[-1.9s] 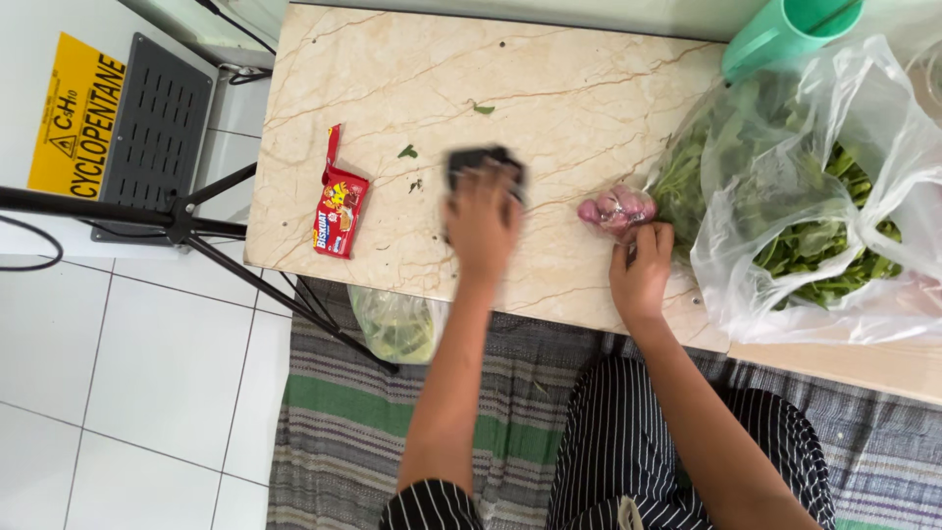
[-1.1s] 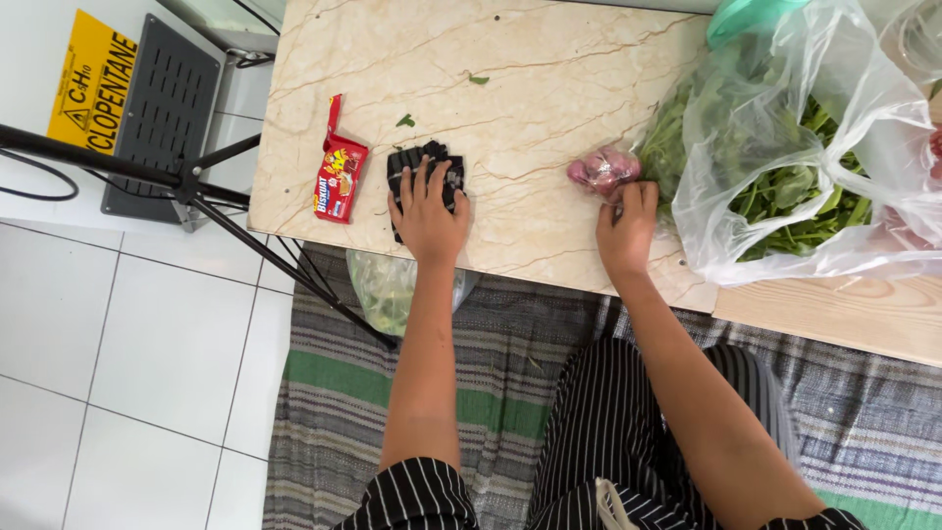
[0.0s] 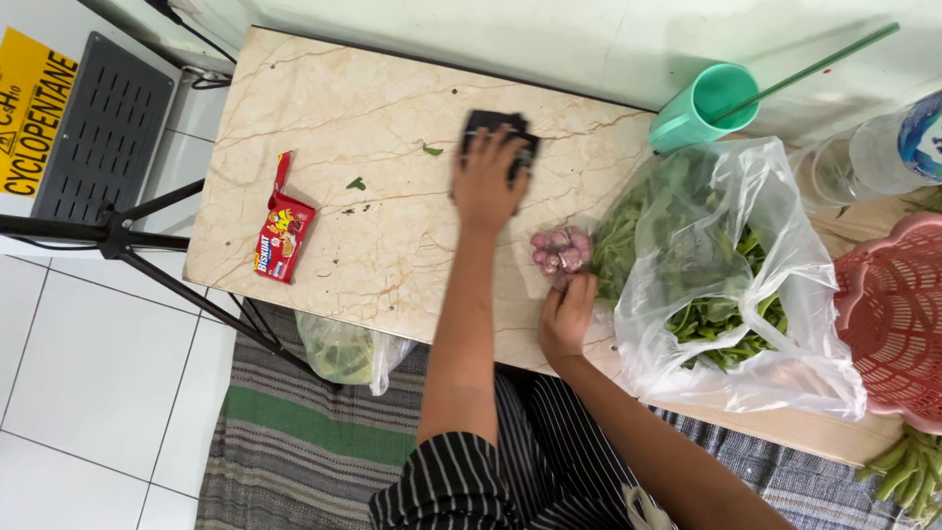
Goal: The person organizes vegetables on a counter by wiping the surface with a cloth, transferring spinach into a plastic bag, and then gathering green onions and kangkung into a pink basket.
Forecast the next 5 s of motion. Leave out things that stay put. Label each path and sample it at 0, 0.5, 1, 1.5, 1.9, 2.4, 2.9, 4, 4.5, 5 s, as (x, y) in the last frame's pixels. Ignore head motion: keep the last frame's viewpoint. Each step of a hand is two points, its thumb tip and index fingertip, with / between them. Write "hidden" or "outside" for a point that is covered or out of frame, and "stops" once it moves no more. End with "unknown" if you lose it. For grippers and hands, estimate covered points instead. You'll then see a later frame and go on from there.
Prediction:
black striped cloth: (496, 147) (420, 147) (507, 177) (541, 124) (397, 114) (353, 145) (345, 148) (405, 134) (316, 125) (363, 63)
red biscuit wrapper: (283, 234) (283, 234) (283, 234) (283, 234) (283, 234) (277, 201) (274, 219) (242, 216) (247, 209) (238, 225)
left hand: (523, 171)/(520, 140) (451, 162)/(440, 133) (528, 219)/(543, 188) (559, 147)/(568, 125) (421, 125)/(420, 100) (306, 209)/(246, 176) (298, 235)/(254, 213) (263, 231)/(219, 212) (271, 225)/(228, 209) (261, 232)/(218, 220)
right hand: (558, 288)/(562, 283) (557, 287)/(560, 286) (554, 277)/(560, 276) (554, 286)/(558, 283) (558, 287)/(563, 282) (526, 278)/(543, 260) (339, 202)/(341, 176) (435, 169)/(426, 129) (320, 181)/(311, 141) (352, 103)/(342, 66)

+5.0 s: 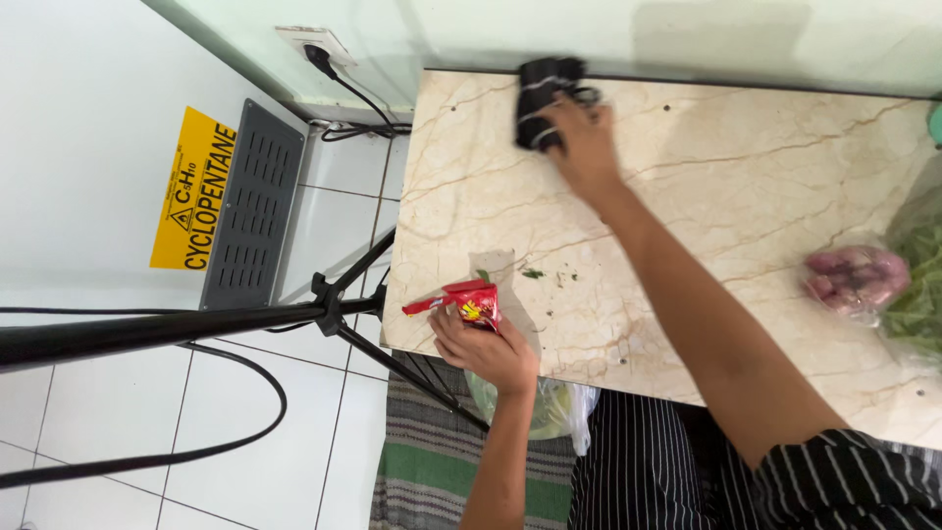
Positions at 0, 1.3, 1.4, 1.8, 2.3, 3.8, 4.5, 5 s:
black striped cloth: (552, 103) (496, 263) (573, 190) (587, 236) (661, 258) (694, 312) stops
red biscuit wrapper: (471, 303) (462, 306) (466, 305) (484, 302) (471, 380) (574, 439) (548, 406) (548, 413)
small plastic bag of scraps: (551, 409) (551, 409) (551, 409) (551, 409) (551, 409) (526, 389) (562, 404) (569, 411)
left hand: (500, 309)/(450, 301) (490, 317)/(445, 307) (493, 314)/(450, 304) (510, 316)/(467, 305) (479, 390)/(455, 374) (586, 462)/(567, 433) (540, 429)/(536, 406) (556, 433)/(543, 415)
right hand: (550, 149)/(543, 113) (528, 251)/(505, 246) (633, 196)/(608, 186) (609, 274)/(587, 255) (689, 286)/(672, 259) (578, 400)/(584, 372) (623, 407)/(618, 389) (613, 423)/(603, 408)

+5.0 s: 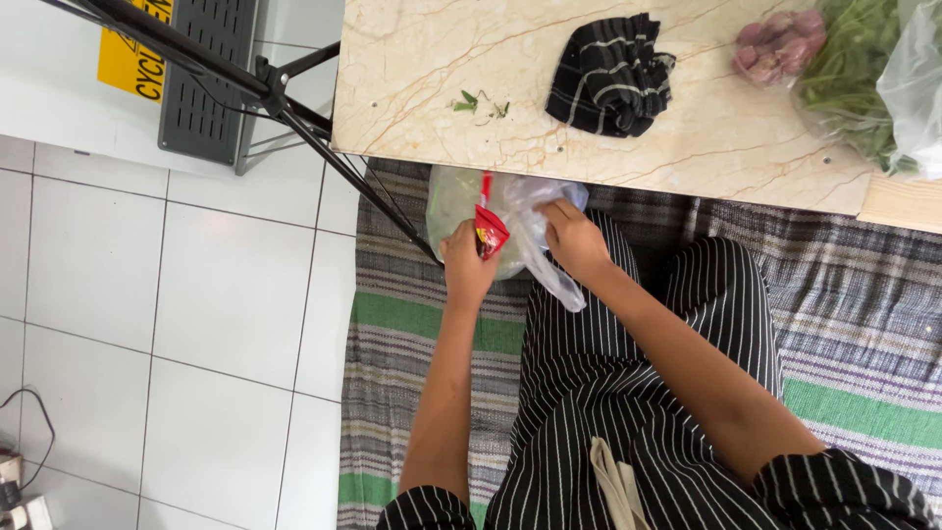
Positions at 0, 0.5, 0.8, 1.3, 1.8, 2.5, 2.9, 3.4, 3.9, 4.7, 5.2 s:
black striped cloth: (609, 77) (609, 77) (609, 77) (609, 77) (609, 77) (609, 77) (609, 77) (609, 77) (609, 77) (597, 68) (568, 64)
red biscuit wrapper: (489, 231) (510, 231) (497, 224) (438, 232) (514, 193) (534, 210) (519, 237) (483, 186) (493, 223) stops
small plastic bag of scraps: (505, 218) (497, 211) (491, 208) (495, 208) (491, 215) (500, 219) (508, 222) (506, 211) (508, 218) (514, 230) (517, 233)
left hand: (496, 248)/(483, 229) (511, 250)/(495, 220) (485, 240)/(483, 220) (434, 244)/(428, 224) (513, 212)/(510, 194) (525, 226)/(529, 221) (516, 254)/(506, 256) (490, 195)/(490, 198) (492, 260)/(504, 198) (459, 185)/(467, 175) (458, 184)/(477, 177)
right hand: (547, 232)/(538, 216) (517, 211)/(524, 209) (530, 216)/(525, 190) (612, 175)/(622, 170) (581, 206)/(589, 207) (633, 193)/(603, 208) (651, 197)/(622, 208) (544, 255)/(530, 240) (557, 252)/(517, 174) (567, 130)/(581, 71) (556, 116)/(548, 66)

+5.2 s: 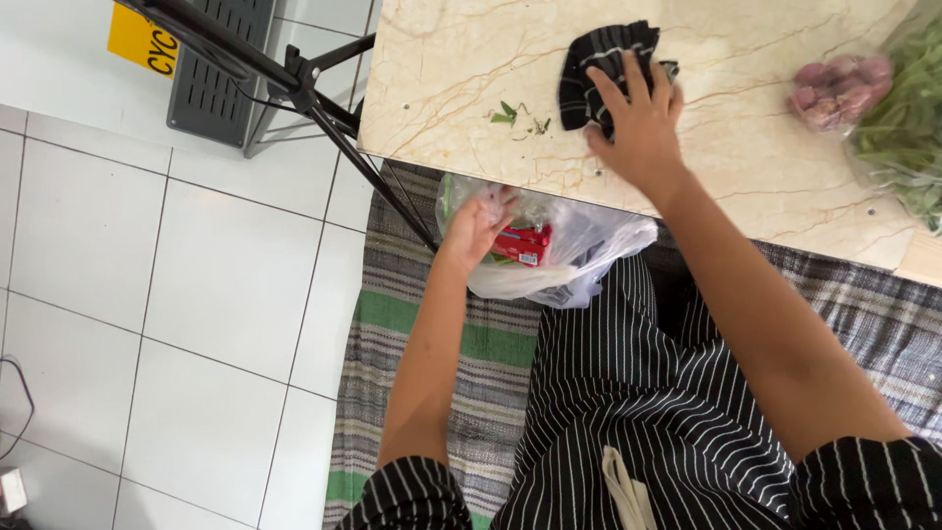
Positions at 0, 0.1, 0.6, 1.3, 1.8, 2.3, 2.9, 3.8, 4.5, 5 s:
black striped cloth: (615, 77) (621, 76) (621, 76) (621, 76) (621, 76) (621, 76) (621, 76) (558, 37) (539, 197) (432, 132)
small plastic bag of scraps: (537, 243) (535, 242) (535, 250) (541, 247) (538, 243) (528, 235) (530, 237) (535, 237) (525, 249) (520, 254)
left hand: (481, 188)/(501, 182) (508, 218)/(519, 209) (482, 221)/(494, 193) (486, 204)/(482, 188) (521, 264)/(517, 233) (472, 273)/(493, 220) (484, 207)/(497, 176) (465, 204)/(489, 176) (458, 197)/(481, 165) (457, 206)/(476, 178)
right hand: (592, 128)/(590, 75) (584, 169)/(587, 129) (589, 248)/(590, 194) (657, 193)/(627, 198) (588, 276)/(572, 259) (600, 238)/(560, 190) (580, 227)/(572, 180) (568, 92)/(557, 32) (574, 229)/(534, 197) (467, 171)/(424, 151)

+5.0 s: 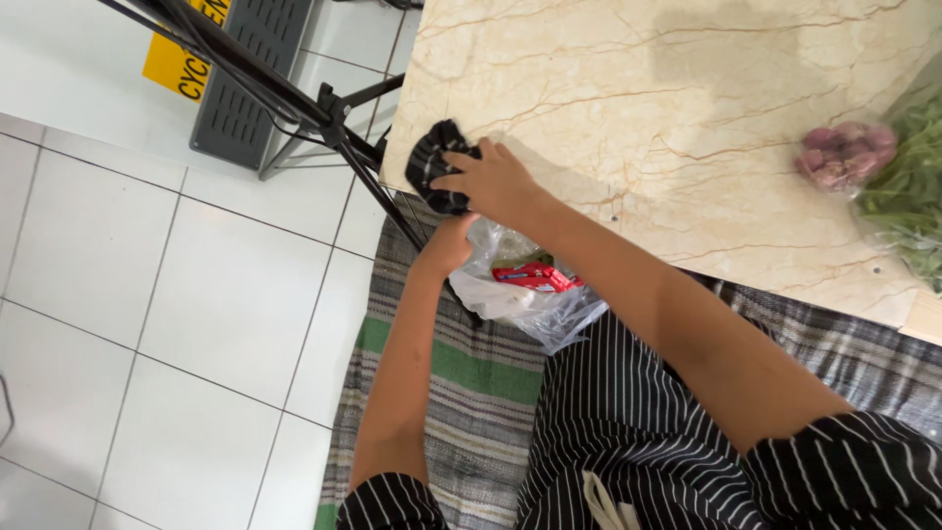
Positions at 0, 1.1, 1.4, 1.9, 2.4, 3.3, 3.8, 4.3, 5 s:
black striped cloth: (443, 168) (578, 224) (601, 203) (579, 141) stops
small plastic bag of scraps: (523, 287) (530, 290) (533, 290) (536, 279) (533, 270) (564, 280) (558, 277) (553, 285) (521, 258)
left hand: (463, 237)/(483, 211) (504, 243)/(529, 223) (502, 248)/(542, 230) (476, 275)/(507, 251) (503, 328)/(517, 306) (579, 262)/(586, 276) (578, 303)/(590, 291) (536, 263)/(530, 266) (480, 233)/(437, 220)
right hand: (475, 206)/(435, 185) (593, 272)/(573, 234) (601, 248)/(597, 204) (657, 278)/(659, 269) (628, 255)/(632, 252) (624, 306)/(618, 292) (604, 294)/(581, 277) (605, 284)/(597, 280) (613, 265)/(626, 245)

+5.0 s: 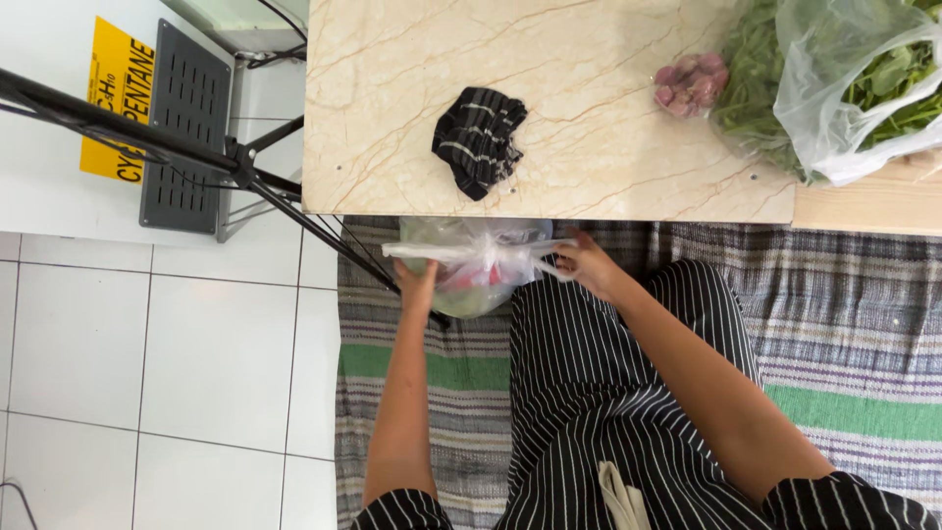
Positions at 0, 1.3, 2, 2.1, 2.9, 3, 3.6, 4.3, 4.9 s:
small plastic bag of scraps: (475, 265) (497, 254) (551, 238) stops
white plastic bag of cut greens: (861, 85) (861, 85) (832, 90) (837, 84) (778, 83) (775, 81) (694, 87) (734, 77) (671, 45)
pink plastic basket: hidden outside outside outside outside outside outside outside (891, 123)
left hand: (436, 253)/(395, 253) (502, 237)/(489, 245) (841, 138)/(833, 119) (867, 148)/(859, 100) (710, 74)/(724, 66) (698, 70)/(712, 65) (639, 69)/(647, 53) (859, 144)/(875, 61) (826, 192)/(740, 133)
right hand: (558, 248)/(568, 227) (719, 214)/(715, 199) outside outside (853, 126)/(847, 114) (859, 118)/(853, 107) (781, 145)/(772, 129) outside (892, 228)/(870, 222)

